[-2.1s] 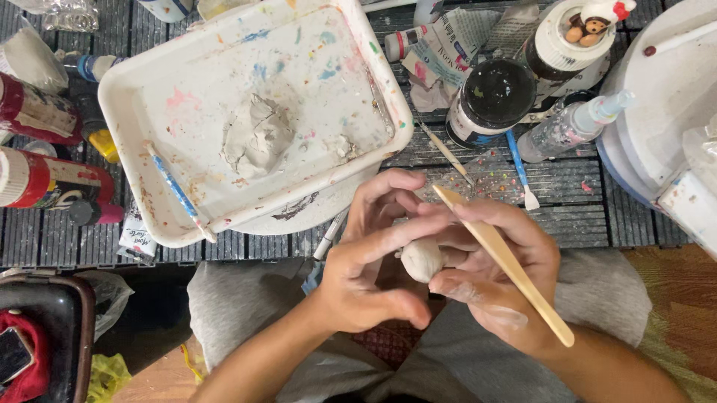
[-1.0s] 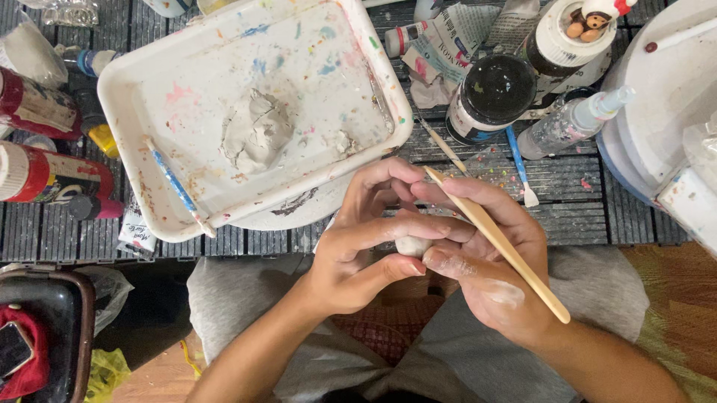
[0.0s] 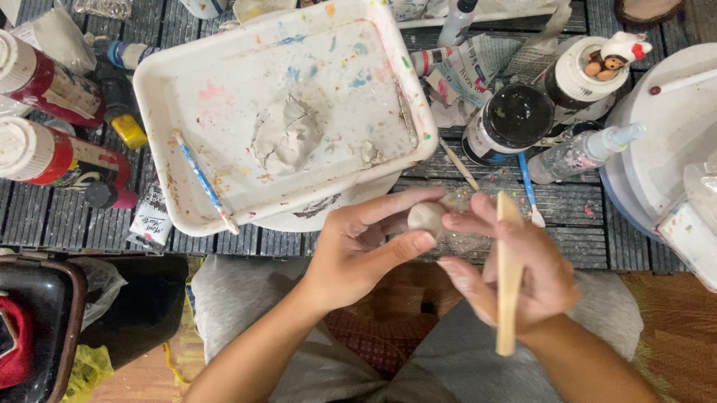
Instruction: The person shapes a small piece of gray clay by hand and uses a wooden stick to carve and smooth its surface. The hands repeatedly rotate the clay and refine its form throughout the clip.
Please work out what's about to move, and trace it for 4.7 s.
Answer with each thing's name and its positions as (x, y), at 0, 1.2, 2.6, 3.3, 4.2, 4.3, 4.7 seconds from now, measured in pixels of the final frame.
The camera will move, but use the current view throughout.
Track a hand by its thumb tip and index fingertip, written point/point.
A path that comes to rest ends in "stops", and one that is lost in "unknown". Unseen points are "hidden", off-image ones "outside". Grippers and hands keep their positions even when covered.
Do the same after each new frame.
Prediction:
small gray clay figure: (426, 221) (425, 247) (447, 252) (440, 243) (430, 243) stops
wooden sculpting stick: (507, 272) (517, 299) (535, 264) (526, 240) (571, 259) (581, 281) (586, 312)
left hand: (425, 245)/(437, 195) (429, 270)/(445, 224) (425, 256)/(447, 233) (420, 241)/(450, 221) (414, 247)/(439, 218) (413, 248)/(441, 221) (403, 238)/(434, 217)
right hand: (449, 255)/(498, 216) (449, 274)/(458, 257) (463, 276)/(474, 242) (467, 244)/(465, 202) (475, 269)/(470, 252) (473, 282)/(472, 262) (488, 279)/(488, 255)

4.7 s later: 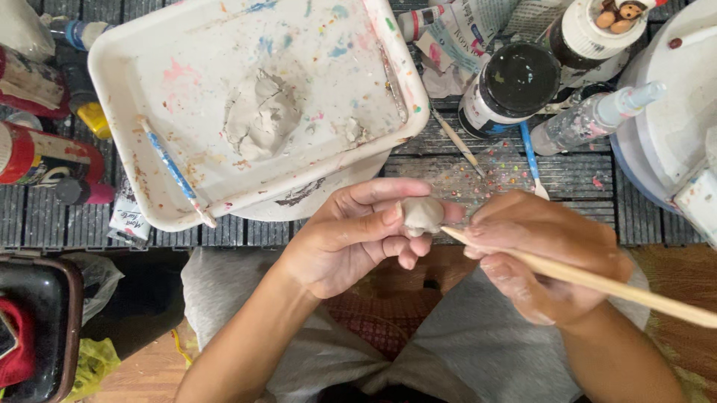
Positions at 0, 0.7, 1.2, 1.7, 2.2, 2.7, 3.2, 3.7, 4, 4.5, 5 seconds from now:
small gray clay figure: (421, 216) (424, 227) (422, 236) (416, 236) (423, 249) (417, 270) (417, 273) (433, 281) (444, 276) (451, 277) (452, 292)
wooden sculpting stick: (583, 278) (559, 322) (556, 329) (584, 330) (569, 333) (575, 318) (568, 329) (571, 333) (569, 295) (577, 316) (588, 314)
left hand: (395, 211)/(428, 188) (418, 253)/(426, 209) (416, 264)/(427, 214) (409, 267)/(419, 214) (422, 283)/(430, 232) (425, 298)/(420, 249) (417, 295)/(417, 254) (426, 296)/(429, 262) (433, 284)/(445, 254) (444, 292)/(460, 257) (450, 307)/(461, 278)
right hand: (482, 248)/(483, 224) (465, 260)/(466, 240) (463, 287)/(473, 266) (476, 272)/(475, 241) (475, 297)/(479, 280) (492, 317)/(509, 277) (469, 322)/(487, 277) (477, 316)/(485, 294) (493, 296)/(491, 282) (493, 318)/(496, 286) (540, 335)/(507, 313)

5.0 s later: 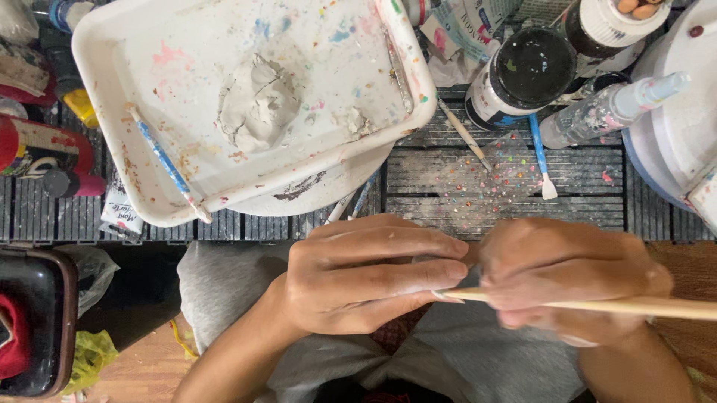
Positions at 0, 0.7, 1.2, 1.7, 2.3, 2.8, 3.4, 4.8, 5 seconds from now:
small gray clay figure: (446, 280) (452, 283) (443, 278) (434, 274) (420, 256) (414, 213) (434, 249) (448, 262) (428, 236)
wooden sculpting stick: (588, 303) (588, 270) (582, 267) (625, 279) (516, 269) (604, 272) (581, 307) (580, 292) (590, 269)
left hand: (444, 295)/(455, 265) (448, 294)/(446, 271) (442, 295)/(435, 268) (436, 306)/(426, 274) (411, 285)/(416, 246) (396, 227)/(400, 181) (432, 277)/(430, 241) (440, 274)/(429, 247) (423, 262)/(417, 212)
right hand: (537, 325)/(503, 302) (511, 289)/(502, 273) (501, 279)/(494, 262) (583, 289)/(552, 259) (445, 267)/(452, 245) (598, 275)/(527, 206) (499, 299)/(472, 257) (504, 299)/(487, 281) (546, 278)/(504, 240)

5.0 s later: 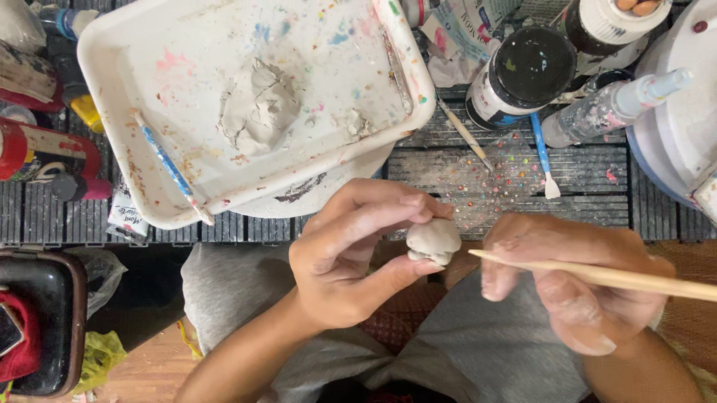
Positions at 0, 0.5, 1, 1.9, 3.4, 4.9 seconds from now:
small gray clay figure: (432, 241) (428, 255) (427, 262) (442, 271) (440, 255) (442, 265)
wooden sculpting stick: (599, 274) (588, 318) (608, 311) (590, 346) (612, 311) (612, 301)
left hand: (427, 267)/(420, 216) (422, 284)/(411, 241) (433, 297)/(427, 260) (439, 300)/(434, 258) (435, 290)/(437, 258) (440, 318)/(436, 241)
right hand: (554, 283)/(510, 244) (510, 317)/(486, 272) (544, 305)/(517, 273) (492, 330)/(500, 290) (551, 313)/(526, 280) (540, 289)/(528, 261)

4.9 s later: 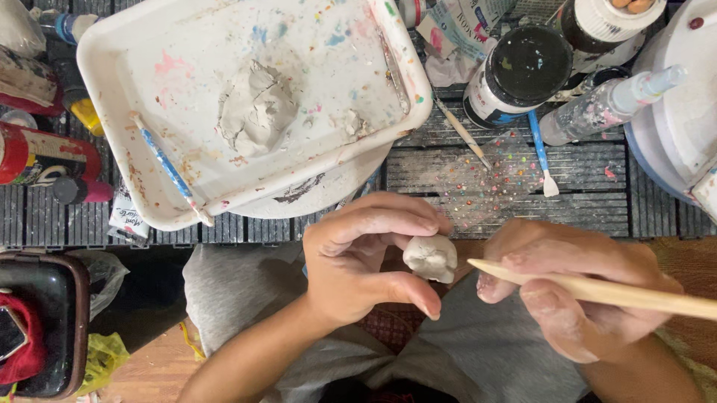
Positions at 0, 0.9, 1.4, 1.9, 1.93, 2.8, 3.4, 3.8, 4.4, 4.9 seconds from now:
small gray clay figure: (430, 257) (433, 251) (431, 246) (433, 251) (432, 253) (448, 233) (456, 248) (453, 255) (460, 288) (461, 304)
wooden sculpting stick: (599, 290) (610, 268) (568, 297) (592, 337) (594, 337) (540, 287) (538, 291) (623, 286) (591, 322) (596, 341)
left hand: (428, 310)/(424, 233) (438, 294)/(429, 226) (433, 288)/(425, 232) (430, 292)/(424, 256) (430, 293)/(422, 257) (438, 260)/(437, 216) (438, 256)/(460, 221) (457, 303)/(474, 246) (451, 300)/(469, 267) (454, 306)/(466, 284)
right hand: (528, 279)/(515, 251) (598, 303)/(541, 239) (512, 253)/(505, 234) (518, 321)/(517, 274) (522, 321)/(518, 272) (465, 262)/(487, 244) (453, 272)/(490, 259) (575, 306)/(542, 261) (485, 321)/(495, 284) (474, 340)/(484, 302)

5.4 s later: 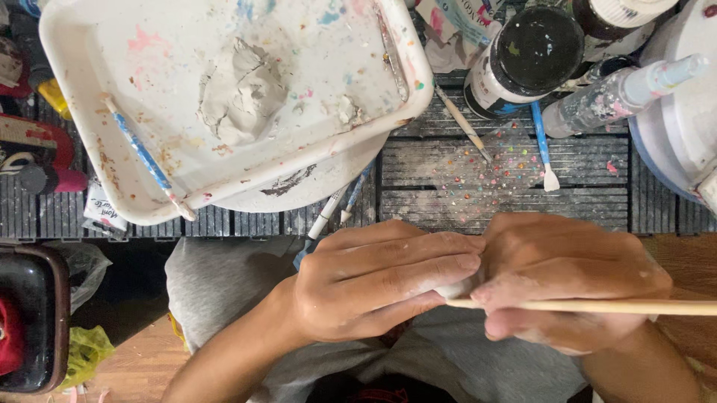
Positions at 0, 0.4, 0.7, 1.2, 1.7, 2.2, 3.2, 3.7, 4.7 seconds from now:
small gray clay figure: (457, 287) (454, 303) (450, 301) (446, 295) (435, 290) (436, 285) (429, 259) (428, 249) (428, 245)
wooden sculpting stick: (588, 306) (588, 317) (586, 311) (598, 270) (594, 308) (586, 296) (574, 307) (577, 310) (586, 295)
left hand: (454, 290)/(464, 251) (446, 291)/(462, 267) (441, 285)/(452, 265) (445, 293)/(450, 270) (428, 296)/(431, 282) (427, 286)/(432, 266) (433, 284)/(441, 237) (435, 282)/(439, 232) (432, 270)/(442, 229)
right hand: (495, 319)/(496, 283) (469, 321)/(477, 292) (464, 320)/(478, 293) (576, 300)/(527, 288) (521, 333)/(525, 298) (518, 310)/(530, 277) (488, 294)/(504, 269) (448, 311)/(449, 301) (520, 281)/(520, 251)

